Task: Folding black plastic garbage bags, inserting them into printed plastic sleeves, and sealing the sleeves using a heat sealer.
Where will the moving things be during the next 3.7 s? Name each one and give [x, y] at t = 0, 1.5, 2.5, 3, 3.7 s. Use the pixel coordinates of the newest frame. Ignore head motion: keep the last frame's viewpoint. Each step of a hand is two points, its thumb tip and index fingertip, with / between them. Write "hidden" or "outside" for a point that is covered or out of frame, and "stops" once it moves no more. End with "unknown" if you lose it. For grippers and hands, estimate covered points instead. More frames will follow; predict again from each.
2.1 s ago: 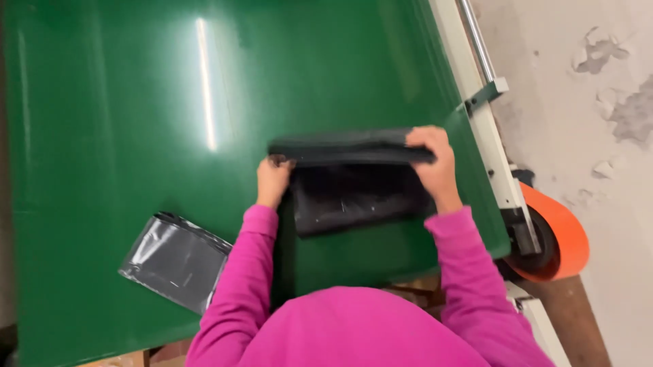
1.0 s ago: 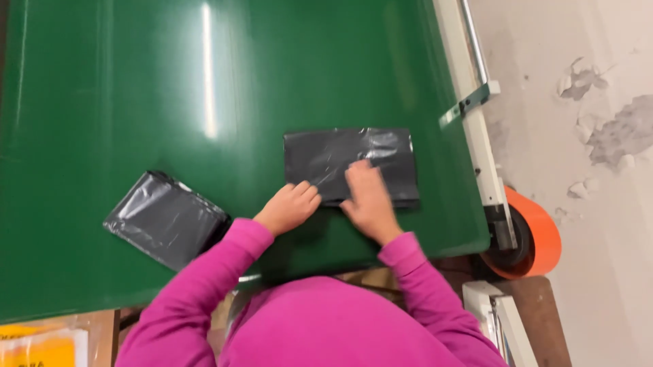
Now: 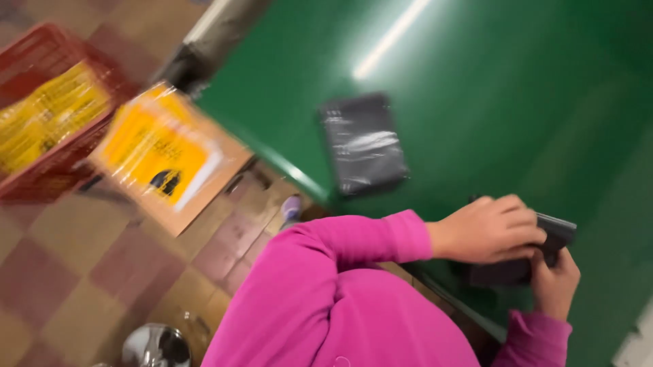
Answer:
folded black garbage bags: [520, 255] [475, 275] [442, 240] [446, 243] hidden
yellow printed plastic sleeve: hidden [490, 153] [525, 158] [510, 167] [482, 233]
left hand: [525, 249]/[534, 233] [485, 197]/[482, 192] [498, 215]/[502, 207] [472, 211]/[474, 199] [467, 161]/[463, 156]
right hand: [535, 247]/[540, 242] [500, 286]/[504, 274] [468, 236]/[477, 221] [486, 222]/[486, 222] unknown

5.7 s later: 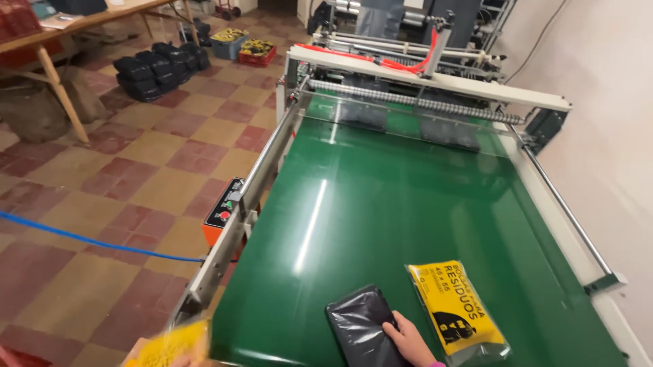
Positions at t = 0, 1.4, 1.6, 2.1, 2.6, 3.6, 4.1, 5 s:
folded black garbage bags: [365, 329] outside outside outside [350, 347] hidden hidden hidden
yellow printed plastic sleeve: [456, 309] [456, 309] [456, 309] [456, 309] [456, 309] [456, 309] [441, 298] [491, 318]
yellow printed plastic sleeve: hidden [325, 303] [328, 303] [324, 290] [355, 290] [417, 289] [418, 297] [469, 324]
right hand: [385, 325]/[388, 313] [362, 343]/[363, 334] [358, 339]/[364, 335] [369, 324]/[369, 329] [383, 341]/[383, 351] [470, 323]/[469, 327] [468, 328]/[469, 335] [513, 321]/[516, 325]

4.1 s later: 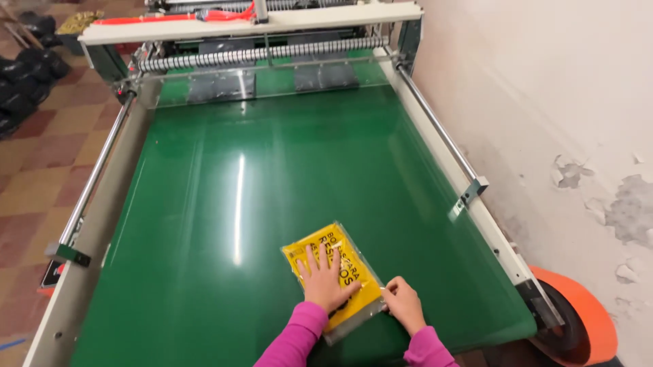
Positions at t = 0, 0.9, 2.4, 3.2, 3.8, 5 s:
yellow printed plastic sleeve: [342, 280] [381, 301] outside outside outside outside
yellow printed plastic sleeve: [331, 275] [366, 305] outside outside outside outside
left hand: [359, 282]/[334, 247] [377, 316]/[356, 273] outside outside outside outside
right hand: [383, 289]/[386, 293] [397, 299]/[401, 301] outside outside outside outside

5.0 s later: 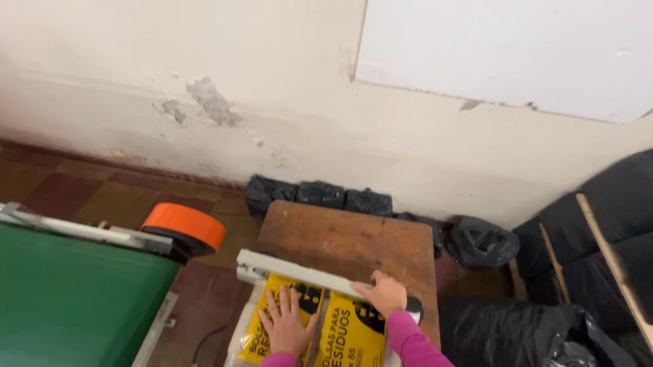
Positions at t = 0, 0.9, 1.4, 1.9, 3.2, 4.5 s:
yellow printed plastic sleeve: [352, 334] [352, 334] [352, 334] [352, 334] [353, 343] outside
yellow printed plastic sleeve: [281, 321] [281, 321] [281, 321] [281, 321] [288, 336] outside
left hand: [315, 315]/[291, 288] [315, 314]/[289, 289] [315, 314]/[288, 289] [314, 315]/[287, 290] [286, 316]/[269, 307] outside
right hand: [354, 287]/[374, 281] [354, 285]/[374, 283] [354, 285]/[374, 282] [354, 285]/[374, 280] [365, 338]/[380, 336] outside

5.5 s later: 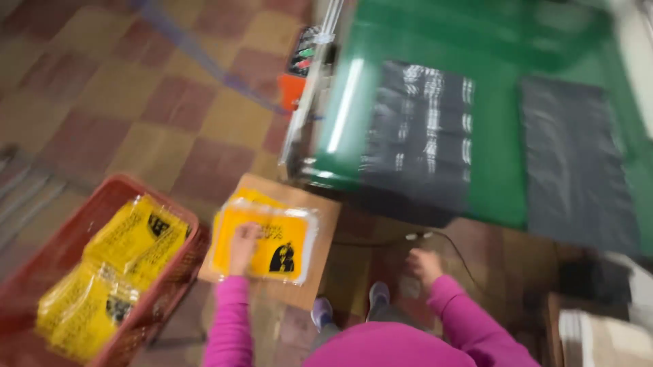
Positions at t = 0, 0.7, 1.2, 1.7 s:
glossy black garbage bag stack: [418, 143] [439, 129] [409, 121] [397, 143]
left hand: [254, 227]/[255, 227] [364, 159]/[361, 156] [356, 116]/[349, 118] [346, 136]/[336, 135]
right hand: [409, 251]/[408, 252] [482, 197]/[460, 190] [468, 106]/[465, 99] [437, 103]/[443, 92]

